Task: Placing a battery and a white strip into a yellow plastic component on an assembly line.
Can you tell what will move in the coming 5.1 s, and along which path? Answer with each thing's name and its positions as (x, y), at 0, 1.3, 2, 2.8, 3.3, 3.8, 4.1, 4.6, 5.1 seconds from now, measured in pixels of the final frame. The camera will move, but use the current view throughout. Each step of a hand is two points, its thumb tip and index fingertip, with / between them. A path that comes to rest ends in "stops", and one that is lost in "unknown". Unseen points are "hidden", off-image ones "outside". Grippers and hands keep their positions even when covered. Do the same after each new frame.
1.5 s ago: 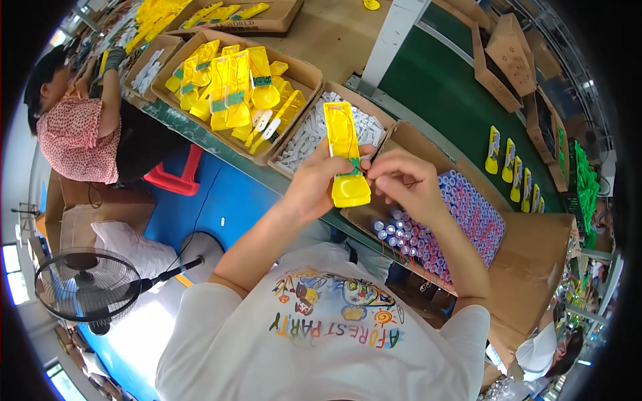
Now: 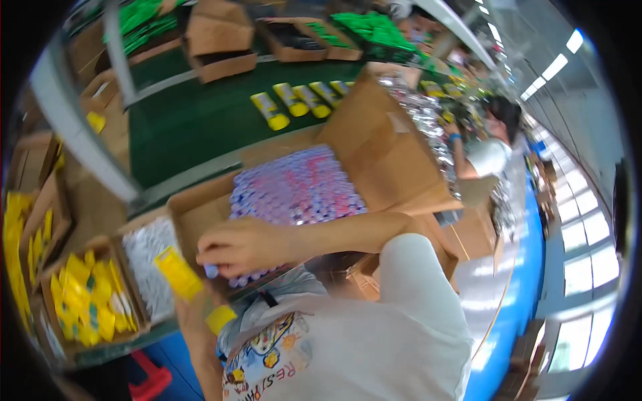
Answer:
yellow plastic housing: (194, 291) (163, 317) (173, 301) (279, 110) (240, 134) stops
yellow plastic housing: (92, 291) (92, 291) (92, 291) (86, 285) (83, 271) (112, 282) (160, 285) (178, 291) (202, 301)
purple battery: (212, 269) (143, 318) (154, 301) (276, 106) (229, 137) stops
purple battery: hidden hidden hidden hidden hidden hidden hidden (219, 275) (176, 301)
left hand: (202, 289)/(189, 267) (179, 306)/(169, 286) (184, 287)/(183, 277) (102, 296)/(84, 299) (92, 292)/(74, 268) (108, 269)/(113, 253) (175, 281)/(165, 260) (198, 292)/(173, 269) (222, 300)/(201, 273)
right hand: (230, 280)/(211, 268) (172, 250)/(168, 249) (170, 255)/(174, 251) (266, 88)/(263, 83) (208, 229)/(197, 226) (210, 258)/(199, 254) (200, 277)/(189, 279) (225, 276)/(218, 267) (227, 296)/(205, 300)

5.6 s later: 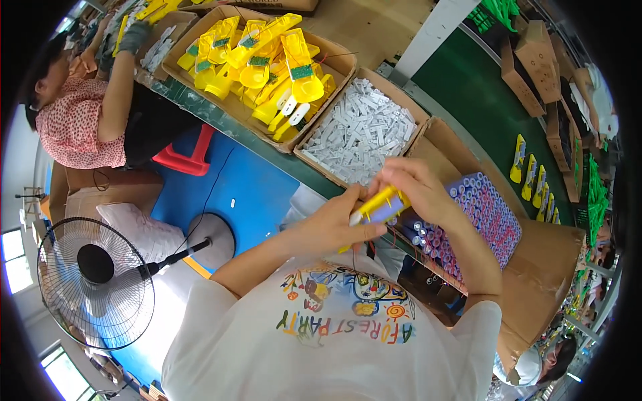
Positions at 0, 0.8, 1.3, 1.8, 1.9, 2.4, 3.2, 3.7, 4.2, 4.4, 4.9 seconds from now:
yellow plastic housing: (375, 214) (326, 185) (346, 182) (380, 194) (384, 197) (504, 150) (523, 160) stops
yellow plastic housing: (301, 66) (301, 66) (301, 66) (301, 66) (301, 66) (301, 61) (394, 165) (370, 170) (379, 204) (370, 200) (310, 174)
purple battery: (385, 210) (325, 166) (352, 172) (387, 180) (391, 183) (508, 146) (526, 157) stops
purple battery: hidden (391, 222) (391, 222) (391, 222) (391, 222) (391, 222) (389, 218) (388, 216) (386, 197) (375, 189) (310, 155)
small white strip: hidden (359, 132) (358, 144) (384, 146) (387, 149) hidden hidden hidden hidden hidden hidden
left hand: (384, 229)/(377, 205) (335, 175)/(342, 169) (360, 185)/(359, 170) (387, 198)/(392, 185) (390, 196)/(395, 184) (304, 71)/(275, 57) (389, 193)/(381, 141) (372, 182)/(373, 155) (381, 214)/(388, 183) (375, 212)/(383, 177) (319, 181)/(320, 151)
right hand: (385, 173)/(378, 187) (366, 139)/(365, 133) (366, 144)/(376, 124) (393, 153)/(393, 142) (395, 152)/(393, 147) (516, 125)/(515, 121) (392, 186)/(395, 172) (401, 212)/(405, 206) (395, 206)/(381, 188) (374, 201)/(362, 181) (356, 143)/(351, 138)

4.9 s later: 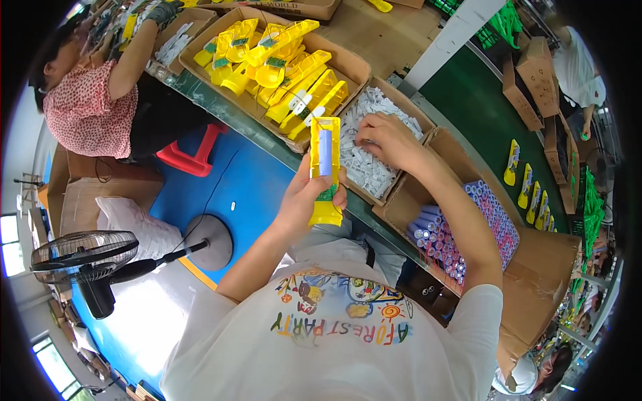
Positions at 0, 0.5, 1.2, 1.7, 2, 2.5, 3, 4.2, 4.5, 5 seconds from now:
yellow plastic housing: (325, 170) (343, 184) (496, 123) (516, 162) stops
yellow plastic housing: (281, 42) (281, 42) (281, 42) (332, 76) (373, 167) (387, 175) (393, 184) (347, 185) (359, 183) (503, 123)
yellow plastic housing: hidden hidden hidden (280, 62) (280, 62) (280, 62) (280, 62) (280, 62) (280, 62) (267, 43)
purple battery: (325, 153) (350, 169) (505, 118) (517, 158) stops
purple battery: hidden hidden hidden hidden hidden hidden (439, 203) (354, 168) (366, 164) (511, 118)
left hand: (330, 180)/(332, 153) (346, 188)/(353, 164) (260, 67)/(277, 73) (350, 75)/(351, 80) (378, 183)/(384, 155) (377, 187)/(388, 164) (393, 199)/(402, 179) (350, 191)/(358, 169) (364, 179)/(371, 172) (277, 51)/(266, 47)
right hand: (364, 149)/(359, 144) (371, 123)/(367, 122) (519, 109)/(516, 103) (464, 138)/(456, 123) (395, 209)/(394, 191) (394, 199)/(402, 191) (438, 197)/(447, 189) (382, 137)/(381, 139) (381, 141)/(389, 142) (520, 108)/(521, 102)

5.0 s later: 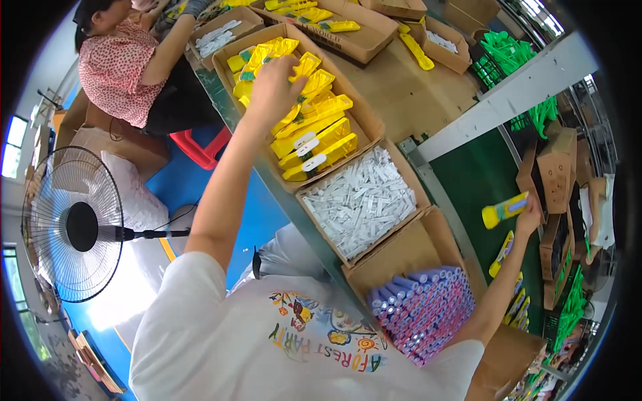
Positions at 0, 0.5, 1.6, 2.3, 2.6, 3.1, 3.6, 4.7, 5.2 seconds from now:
yellow plastic housing: (506, 210) (487, 255) stops
yellow plastic housing: (301, 72) (351, 189) (372, 253) (323, 221) (317, 221) (334, 238) (345, 232) (490, 242) (490, 242)
yellow plastic housing: hidden (296, 87) (296, 87) (296, 87) (296, 87) (296, 87) (296, 87) (359, 194) (366, 237)
purple battery: (515, 207) (491, 252) stops
purple battery: hidden hidden (419, 270) (334, 205) (329, 203) (349, 222) (357, 227) (493, 238) (493, 238)
small white strip: hidden hidden hidden hidden hidden (380, 203) (365, 209) hidden hidden
left hand: (307, 83)/(299, 76) (358, 198)/(360, 173) (366, 269)/(386, 244) (324, 238)/(340, 210) (314, 233)/(330, 202) (329, 248)/(345, 227) (346, 247)/(349, 227) (370, 204)/(375, 186) (363, 252)/(374, 227)
right hand: (527, 200)/(529, 194) (362, 249)/(364, 225) (424, 272)/(435, 268) (359, 232)/(352, 214) (371, 216)/(368, 211) (388, 204)/(385, 198) (370, 218)/(374, 212) (376, 245)/(360, 231) (357, 265)/(362, 268)

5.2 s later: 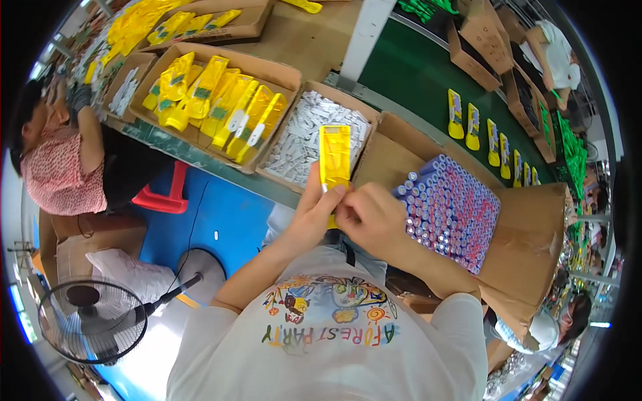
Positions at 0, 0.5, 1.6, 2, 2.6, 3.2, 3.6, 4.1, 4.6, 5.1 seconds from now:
yellow plastic housing: (335, 174) (351, 194) (276, 193) (305, 201) (326, 182) (451, 97) (445, 110) stops
yellow plastic housing: (206, 87) (206, 87) (206, 87) (206, 87) (206, 87) (203, 81) (297, 120) (333, 174) (354, 194) (281, 177)
purple battery: hidden (377, 160) (267, 180) (305, 185) (333, 176) (456, 89) (445, 105) stops
purple battery: hidden hidden hidden hidden hidden hidden hidden hidden (373, 174) (285, 161)
small white strip: hidden hidden (315, 157) (317, 145) (335, 148) hidden hidden hidden hidden hidden
left hand: (339, 188)/(337, 161) (358, 208)/(361, 182) (274, 187)/(285, 169) (315, 197)/(320, 184) (344, 193)/(335, 177) (201, 94)/(186, 72) (325, 151)/(304, 105) (337, 190)/(334, 165) (357, 209)/(362, 189) (294, 186)/(295, 168)
right hand: (341, 201)/(346, 201) (392, 179)/(392, 159) (319, 159)/(314, 152) (318, 146)/(315, 139) (347, 145)/(357, 140) (462, 78)/(460, 76) (376, 125)/(368, 111) (349, 201)/(355, 199) (387, 203)/(381, 189) (320, 159)/(309, 144)

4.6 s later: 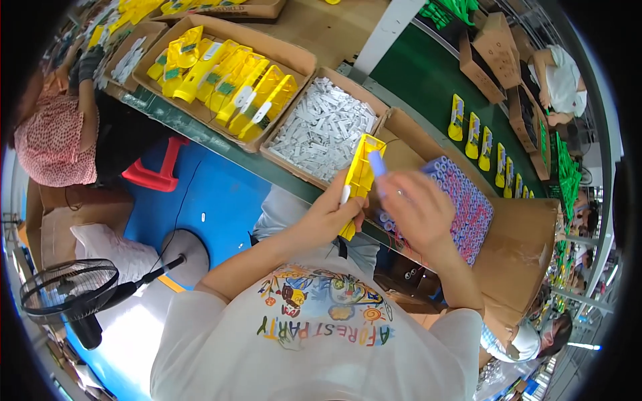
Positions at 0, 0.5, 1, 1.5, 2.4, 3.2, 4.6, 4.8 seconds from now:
yellow plastic housing: (359, 185) (284, 156) (296, 180) (317, 174) (456, 113) stops
yellow plastic housing: (256, 99) (256, 99) (256, 99) (256, 99) (267, 79) (327, 163) (268, 170) (285, 173)
purple battery: (378, 168) (289, 143) (313, 163) (332, 169) (457, 108) stops
purple battery: hidden hidden hidden hidden hidden hidden (264, 151) (285, 155)
small white strip: hidden hidden (329, 125) (339, 133) hidden hidden hidden hidden
left hand: (361, 200)/(367, 182) (300, 170)/(302, 152) (298, 178)/(316, 167) (331, 189)/(332, 172) (268, 91)/(252, 72) (334, 178)/(336, 155) (265, 176)/(275, 150) (290, 169)/(292, 156)
right hand: (392, 197)/(389, 183) (329, 146)/(319, 130) (335, 129)/(337, 124) (338, 137)/(339, 120) (385, 104)/(380, 81) (367, 182)/(372, 173) (307, 153)/(299, 151) (314, 128)/(311, 122)

